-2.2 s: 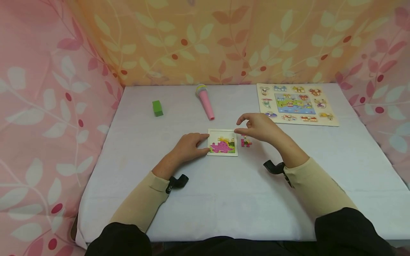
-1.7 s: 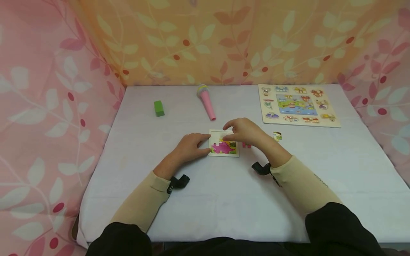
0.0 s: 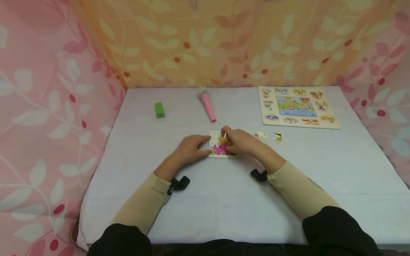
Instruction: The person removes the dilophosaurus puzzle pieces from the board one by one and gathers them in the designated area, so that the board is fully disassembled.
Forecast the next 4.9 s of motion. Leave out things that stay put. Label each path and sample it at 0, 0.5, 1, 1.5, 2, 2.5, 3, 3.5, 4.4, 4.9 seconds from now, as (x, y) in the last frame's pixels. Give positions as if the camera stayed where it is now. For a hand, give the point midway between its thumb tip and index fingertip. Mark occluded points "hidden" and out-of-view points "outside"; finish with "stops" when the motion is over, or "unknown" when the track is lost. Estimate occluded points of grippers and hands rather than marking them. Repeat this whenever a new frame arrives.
pink and yellow puzzle piece: (222, 142) (221, 142) (224, 141) (237, 136) (255, 136) (263, 142) (261, 147) stops
right hand: (223, 143) (223, 143) (226, 140) (238, 136) (257, 136) (265, 143) (263, 148) (265, 145) (253, 131) (235, 136)

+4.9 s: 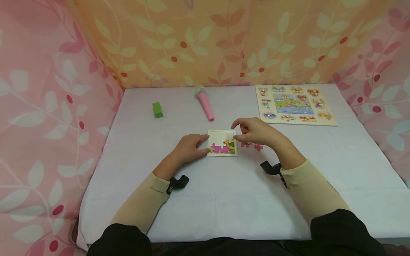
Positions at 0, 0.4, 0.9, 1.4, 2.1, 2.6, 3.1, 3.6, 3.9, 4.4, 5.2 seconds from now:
yellow and green puzzle piece: (230, 143) (230, 143) (229, 142) (228, 142) (228, 141) (231, 139) (242, 130) (261, 130) (270, 133) (276, 141) (276, 146)
right hand: (233, 134) (228, 142) (232, 144) (231, 144) (230, 143) (233, 139) (245, 132) (264, 132) (273, 134) (279, 142) (278, 148)

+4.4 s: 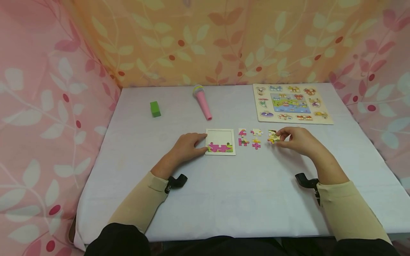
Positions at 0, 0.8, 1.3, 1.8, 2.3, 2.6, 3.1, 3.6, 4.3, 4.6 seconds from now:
right hand: (277, 141) (276, 146) (277, 138) (268, 132) (247, 132) (234, 135) (217, 142) (212, 147) stops

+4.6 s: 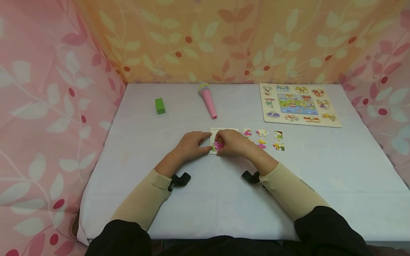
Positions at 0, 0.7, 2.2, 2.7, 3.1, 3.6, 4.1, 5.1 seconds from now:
pink puzzle piece with green corner: (218, 146) (217, 145) (243, 137) (255, 148) (249, 155) stops
right hand: (216, 149) (218, 148) (244, 139) (255, 151) (250, 156) (252, 157) (252, 157) (255, 146)

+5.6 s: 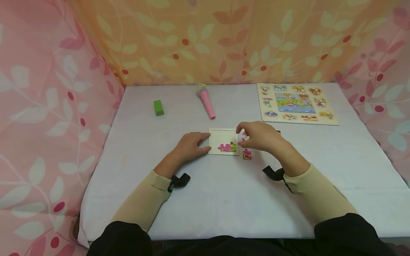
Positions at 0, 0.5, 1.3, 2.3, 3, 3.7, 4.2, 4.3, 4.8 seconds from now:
mostly pink puzzle piece: (224, 148) (224, 148) (221, 148) (225, 147) (254, 143) (261, 154) stops
right hand: (238, 140) (226, 147) (224, 149) (226, 150) (255, 146) (264, 157) (262, 159) (262, 158) (262, 143)

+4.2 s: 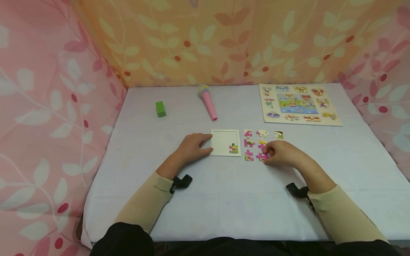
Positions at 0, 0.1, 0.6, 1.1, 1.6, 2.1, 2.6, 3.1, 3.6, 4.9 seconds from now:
green and pink puzzle piece: (234, 149) (234, 149) (234, 149) (234, 149) (234, 149) (233, 148) (233, 148) (233, 146) (233, 145) (285, 156)
right hand: (264, 160) (265, 159) (264, 145) (243, 141) (232, 147) (233, 150) (233, 149) (231, 149) (233, 144) (286, 157)

